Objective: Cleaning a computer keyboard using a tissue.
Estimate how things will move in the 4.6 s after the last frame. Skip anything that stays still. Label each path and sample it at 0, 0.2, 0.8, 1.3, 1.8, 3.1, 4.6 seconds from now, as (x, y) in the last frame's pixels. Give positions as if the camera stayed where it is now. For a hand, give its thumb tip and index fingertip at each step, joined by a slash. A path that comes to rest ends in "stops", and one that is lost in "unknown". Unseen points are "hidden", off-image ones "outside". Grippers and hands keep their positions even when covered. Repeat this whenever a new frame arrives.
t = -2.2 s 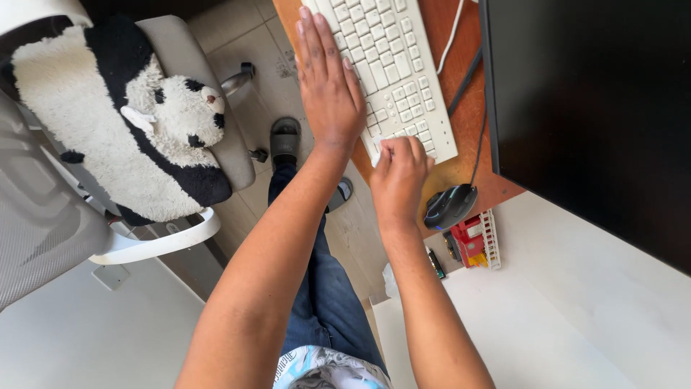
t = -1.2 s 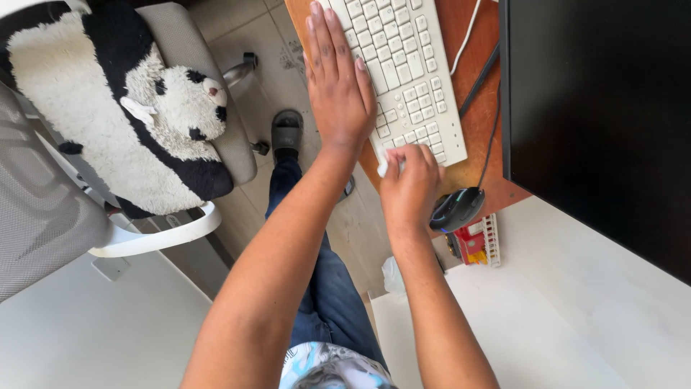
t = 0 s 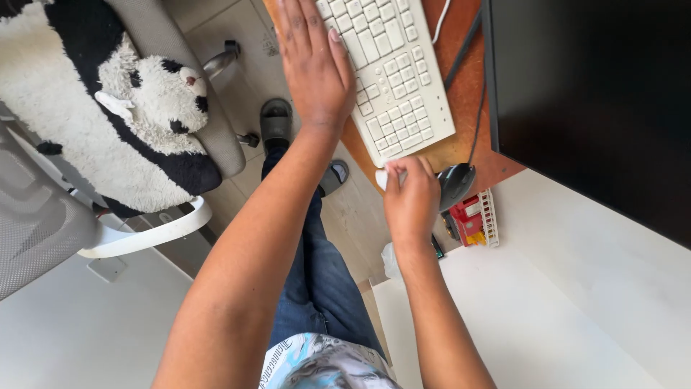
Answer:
crumpled white tissue: (383, 176) (400, 175) (397, 160) (397, 162) (399, 162) (395, 164) (414, 152)
left hand: (331, 34)/outside (333, 35)/outside (339, 35)/(331, 20) (341, 39)/(324, 12) (346, 39)/(334, 26) (341, 40)/(321, 9) (339, 39)/(315, 3)
right hand: (389, 166)/(394, 165) (406, 175)/(407, 170) (407, 159)/(406, 155) (405, 160)/(407, 158) (409, 160)/(409, 156) (405, 160)/(406, 159) (422, 152)/(423, 152)

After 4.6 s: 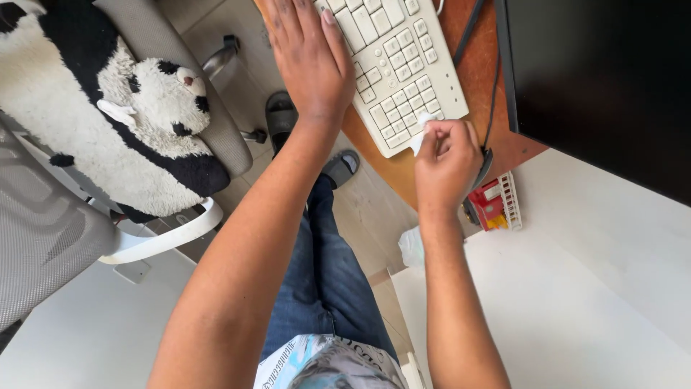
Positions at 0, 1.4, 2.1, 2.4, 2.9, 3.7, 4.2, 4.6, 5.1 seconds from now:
crumpled white tissue: (421, 131) (423, 120) (434, 122) (438, 137) (413, 118) (406, 127) (400, 125) (401, 129) (404, 140)
right hand: (430, 130)/(431, 130) (431, 118)/(433, 115) (443, 119)/(443, 111) (453, 133)/(449, 120) (416, 115)/(422, 114) (413, 118)/(416, 118) (410, 123)/(411, 118) (411, 119)/(412, 115) (412, 131)/(414, 127)

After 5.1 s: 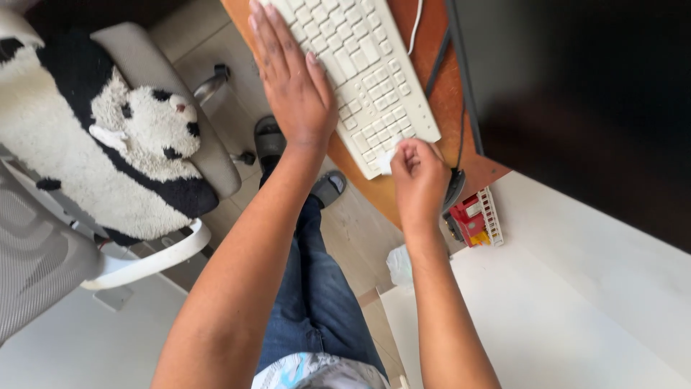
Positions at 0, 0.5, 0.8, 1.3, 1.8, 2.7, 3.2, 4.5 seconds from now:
crumpled white tissue: (389, 159) (406, 153) (392, 164) (419, 150) (419, 109) (418, 99) (419, 101) (384, 97)
left hand: (308, 55)/(271, 16) (309, 54)/(273, 15) (312, 56)/(275, 17) (312, 55)/(271, 15) (308, 55)/(270, 15) (309, 48)/(269, 10) (305, 53)/(265, 11) (289, 42)/(255, 1)
right hand: (396, 150)/(398, 146) (418, 149)/(418, 135) (399, 169)/(398, 150) (422, 162)/(418, 140) (412, 138)/(413, 101) (419, 110)/(421, 89) (419, 111)/(420, 91) (402, 103)/(405, 81)

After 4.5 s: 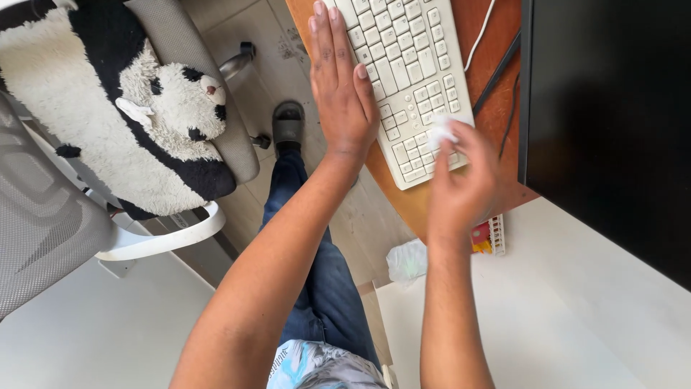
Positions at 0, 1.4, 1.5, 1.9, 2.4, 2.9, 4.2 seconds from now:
crumpled white tissue: (441, 132) (391, 104) (395, 111) (402, 117) (394, 102) (402, 113) (405, 152)
right hand: (457, 140)/(466, 121) (399, 120)/(396, 105) (401, 121)/(397, 107) (411, 120)/(406, 106) (402, 112)/(396, 98) (414, 123)/(408, 108) (408, 146)/(409, 142)

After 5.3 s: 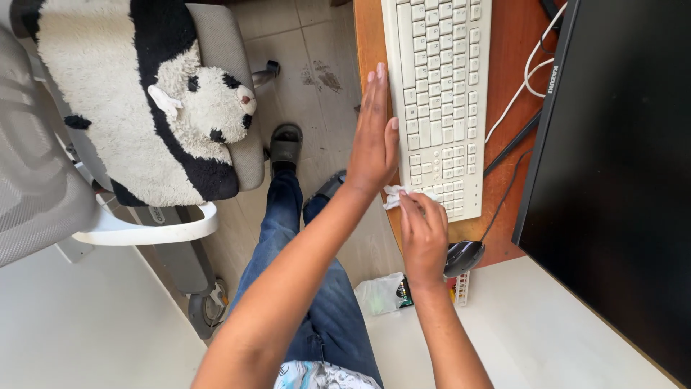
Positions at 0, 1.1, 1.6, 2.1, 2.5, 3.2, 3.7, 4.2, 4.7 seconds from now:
crumpled white tissue: (397, 196) (415, 219) (393, 165) (385, 60) (389, 35) (397, 31) (383, 73) (393, 100) (393, 79)
right hand: (401, 207)/(401, 193) (412, 231)/(414, 221) (397, 174)/(397, 165) (387, 73)/(387, 64) (389, 43)/(390, 32) (391, 32)/(392, 21) (385, 78)/(389, 73) (395, 106)/(398, 95) (399, 84)/(398, 79)

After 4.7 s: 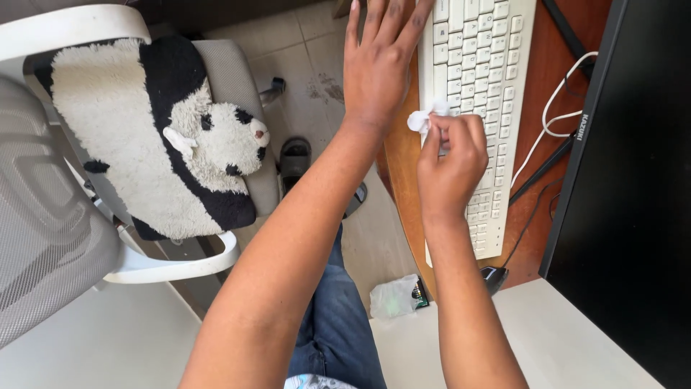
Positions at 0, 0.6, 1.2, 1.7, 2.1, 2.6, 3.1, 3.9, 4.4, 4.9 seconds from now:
crumpled white tissue: (428, 118) (419, 100) (422, 143) (422, 89) (413, 68) (415, 78) (441, 72) (429, 70) (422, 100) (422, 64)
left hand: (393, 40)/outside (400, 45)/outside (388, 40)/outside (395, 46)/outside (398, 54)/outside (399, 49)/outside (394, 41)/outside (399, 38)/outside (388, 37)/outside (391, 40)/outside
right hand: (434, 122)/(433, 118) (429, 107)/(426, 100) (424, 151)/(424, 144) (431, 96)/(432, 99) (430, 75)/(426, 79) (431, 86)/(431, 93) (453, 87)/(456, 83) (435, 69)/(435, 66) (428, 105)/(427, 97) (432, 80)/(427, 62)

